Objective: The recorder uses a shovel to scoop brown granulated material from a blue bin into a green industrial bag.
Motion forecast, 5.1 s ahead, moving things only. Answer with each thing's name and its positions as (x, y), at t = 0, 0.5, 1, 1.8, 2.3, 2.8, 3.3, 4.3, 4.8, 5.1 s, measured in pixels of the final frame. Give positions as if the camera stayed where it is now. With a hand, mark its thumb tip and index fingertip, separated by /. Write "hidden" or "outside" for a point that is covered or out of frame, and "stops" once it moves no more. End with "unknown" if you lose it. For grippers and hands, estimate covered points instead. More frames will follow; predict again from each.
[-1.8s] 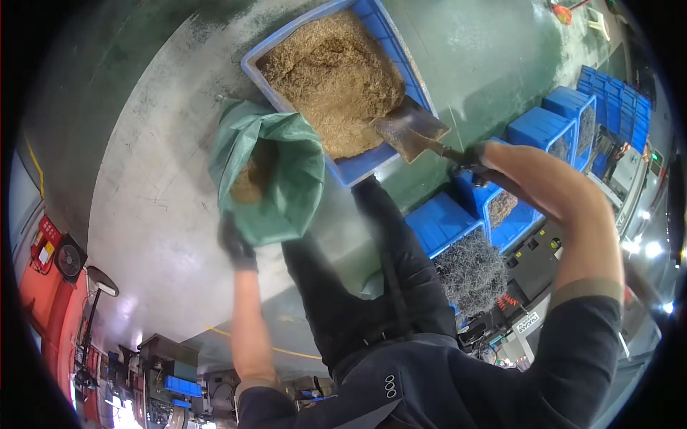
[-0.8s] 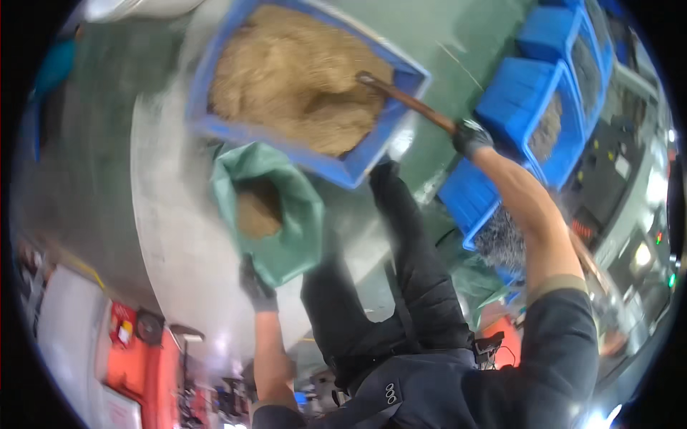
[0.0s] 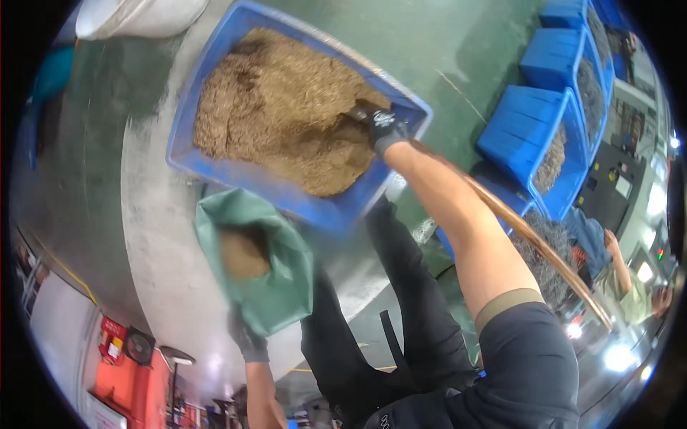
metal shovel with wooden handle: (467, 180) (455, 190) (450, 159) (444, 186) (423, 200) (482, 221) (400, 235) (516, 306) (518, 350) (503, 336)
green woven bag: (255, 260) (261, 254) (259, 249) (257, 253) (252, 261) (246, 264) (230, 282) (241, 306) (247, 283) (252, 278)
left hand: (235, 311)/(238, 299) (248, 310)/(252, 299) (235, 306)/(238, 293) (235, 312)/(237, 299) (226, 318)/(230, 304) (232, 307)/(232, 296) (240, 284)/(243, 276) (234, 316)/(234, 308) (222, 302)/(223, 292) (224, 303)/(227, 294)
right hand: (363, 124)/(360, 110) (388, 139)/(394, 142) (391, 139)/(395, 145) (380, 148)/(389, 150) (380, 182)/(386, 181) (418, 196)/(426, 193) (418, 247)/(427, 231) (319, 276)/(324, 256) (395, 315)/(391, 302) (394, 275)/(394, 263)

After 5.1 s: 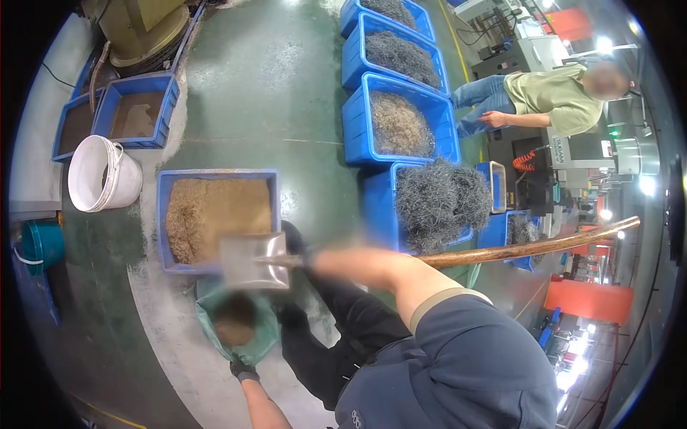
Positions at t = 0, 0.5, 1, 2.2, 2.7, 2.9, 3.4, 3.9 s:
metal shovel with wooden handle: (435, 261) (322, 233) (423, 256) (394, 205) (380, 217) (380, 217) (376, 217) (375, 213)
green woven bag: (236, 320) (240, 312) (234, 324) (267, 325) stops
left hand: (233, 351)/(234, 347) (241, 349)/(243, 346) (222, 359)/(226, 355) (245, 49)/(214, 58) (262, 276)/(258, 268) (244, 298)/(239, 290) (225, 289)/(221, 277) (235, 300)/(233, 287)
right hand: (306, 270)/(304, 264) (336, 241)/(335, 238) (316, 225)/(315, 223) (422, 208)/(419, 206) (404, 221)/(399, 216) (405, 220)/(398, 215) (405, 218)/(398, 211) (403, 216)/(396, 209)

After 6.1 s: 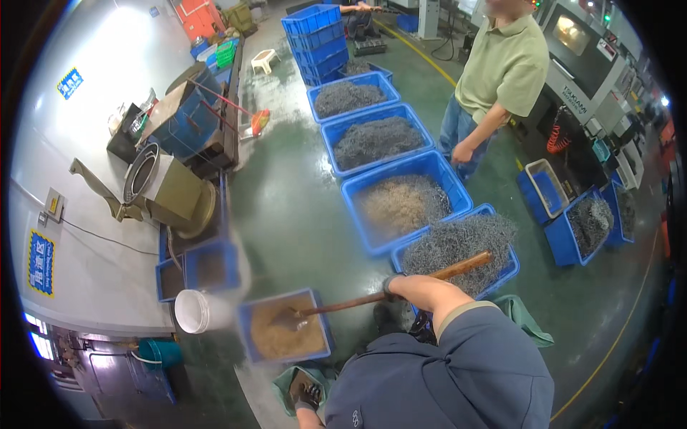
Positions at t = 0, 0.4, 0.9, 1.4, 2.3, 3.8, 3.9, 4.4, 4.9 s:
metal shovel with wooden handle: (370, 298) (365, 294) (355, 305) (354, 301) (366, 292) (287, 334) (286, 341) (277, 329) (333, 319)
left hand: (300, 385)/(306, 380) (289, 380)/(299, 374) (283, 374)/(292, 367) (284, 366)/(288, 355) (296, 399)/(306, 399) (322, 407)/(326, 405) (324, 410)/(329, 408) (334, 417)/(338, 415) (324, 418)/(328, 417)
right hand: (391, 300)/(392, 296) (386, 290)/(385, 283) (384, 298)/(381, 292) (384, 294)/(380, 289) (378, 291)/(377, 287) (310, 328)/(321, 319) (294, 335)/(306, 329) (275, 325)/(282, 315) (363, 310)/(373, 300)

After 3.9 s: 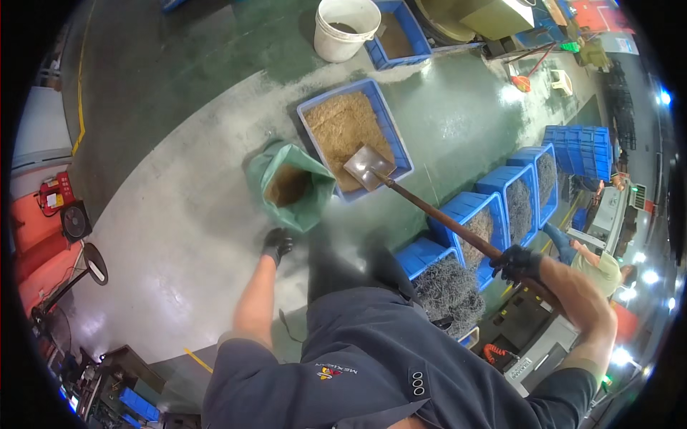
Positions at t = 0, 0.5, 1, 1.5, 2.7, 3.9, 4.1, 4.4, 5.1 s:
metal shovel with wooden handle: (445, 220) (444, 197) (398, 211) (416, 225) (392, 199) (392, 199) (392, 199) (387, 201) (372, 192)
green woven bag: (290, 187) (290, 187) (290, 187) (290, 187) (319, 189) (297, 175) stops
left hand: (284, 229)/(285, 230) (276, 242)/(274, 241) (273, 232)/(272, 234) (275, 203)/(272, 200) (282, 174)/(266, 161) (257, 150)/(261, 143) (259, 156)/(263, 145) (255, 158)/(249, 151) (272, 212)/(262, 206)
right hand: (493, 261)/(498, 270) (482, 224)/(493, 232) (436, 256)/(442, 261) (427, 238)/(428, 239) (316, 216)/(321, 210) (336, 172)/(340, 174) (332, 176)/(339, 174) (364, 176)/(374, 174) (348, 177)/(351, 179)

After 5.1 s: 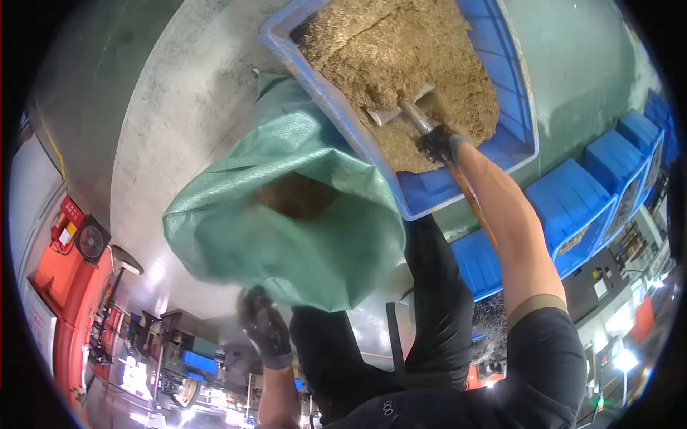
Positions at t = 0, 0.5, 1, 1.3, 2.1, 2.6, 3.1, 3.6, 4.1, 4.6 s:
metal shovel with wooden handle: (457, 177) (472, 195) (458, 194) (490, 213) (568, 284) (522, 308) (537, 338) (537, 349) (456, 169) (432, 181)
green woven bag: (290, 209) (290, 209) (290, 209) (295, 217) (304, 210) (256, 208) (288, 175) (284, 214) stops
left hand: (262, 304)/(244, 289) (247, 324)/(238, 312) (279, 324)/(246, 307) (282, 292)/(266, 275) (262, 280)/(256, 267) (280, 269)/(275, 259) (294, 263)/(292, 253) (259, 292)/(255, 281) (225, 66)/(216, 48) (317, 4)/outside
right hand: (414, 142)/(420, 144) (427, 158)/(434, 160) (424, 150)/(428, 155) (457, 171)/(460, 174) (544, 261)/(548, 254) (488, 302)/(495, 292) (458, 326)/(465, 324) (489, 333)/(495, 340) (464, 203)/(464, 212) (398, 123)/(404, 131)

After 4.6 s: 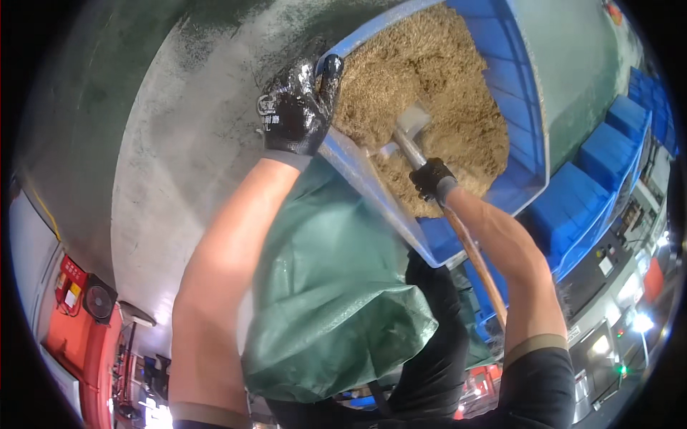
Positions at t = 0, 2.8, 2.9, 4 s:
metal shovel with wooden handle: (451, 220) (546, 360) (545, 362) (548, 352)
green woven bag: (335, 295) (353, 288) (352, 290) (305, 298)
left hand: (331, 62)/(319, 46) (285, 275)/(263, 259) (282, 277)/(260, 259) (297, 359)/(296, 346)
right hand: (412, 168)/(418, 174) (522, 345)/(527, 333) (519, 347)/(524, 335) (512, 346)/(517, 334)

